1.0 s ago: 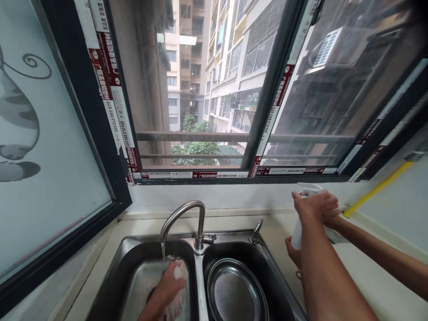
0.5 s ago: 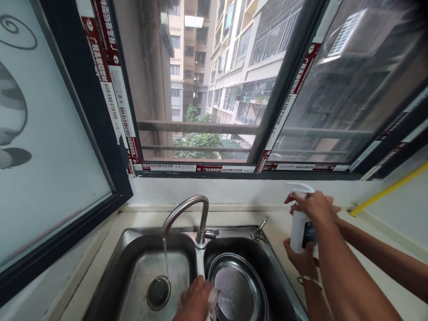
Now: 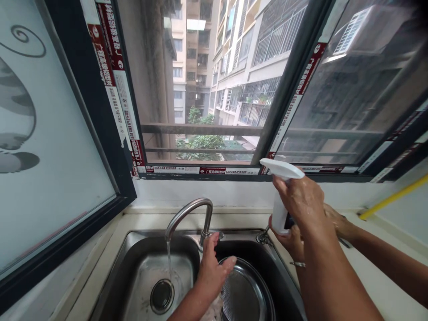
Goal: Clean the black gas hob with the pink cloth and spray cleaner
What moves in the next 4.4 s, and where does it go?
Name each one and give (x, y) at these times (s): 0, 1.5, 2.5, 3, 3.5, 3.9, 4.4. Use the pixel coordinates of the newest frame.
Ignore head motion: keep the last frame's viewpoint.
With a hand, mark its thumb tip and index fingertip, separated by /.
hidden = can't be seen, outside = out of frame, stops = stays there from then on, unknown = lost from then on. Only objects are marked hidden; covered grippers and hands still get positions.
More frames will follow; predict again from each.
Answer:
white spray bottle with blue label: (282, 203) (254, 246) (246, 245) (272, 249) (298, 256) (304, 258) (305, 258)
left hand: (231, 260)/(219, 235) (265, 259)/(258, 245) (255, 259)/(247, 244) (284, 269)/(275, 251) (311, 278)/(300, 257) (316, 279)/(305, 261) (317, 278)/(307, 261)
right hand: (272, 177)/(280, 183) (246, 208)/(248, 209) (231, 208)/(232, 212) (260, 208)/(260, 205) (292, 212)/(293, 215) (305, 216)/(308, 219) (309, 217)/(314, 222)

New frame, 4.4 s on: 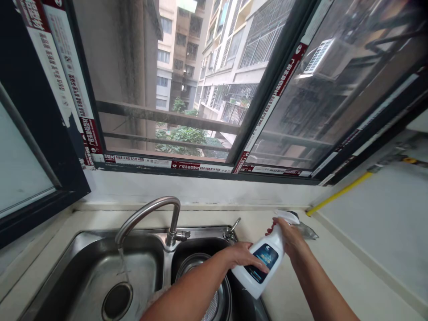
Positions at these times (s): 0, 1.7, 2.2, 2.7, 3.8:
pink cloth: (157, 297) (171, 309) (161, 313) outside (116, 291)
left hand: (271, 277)/(265, 259) outside/(165, 293) outside/(157, 306) outside/(131, 305) (115, 257)/(117, 252)

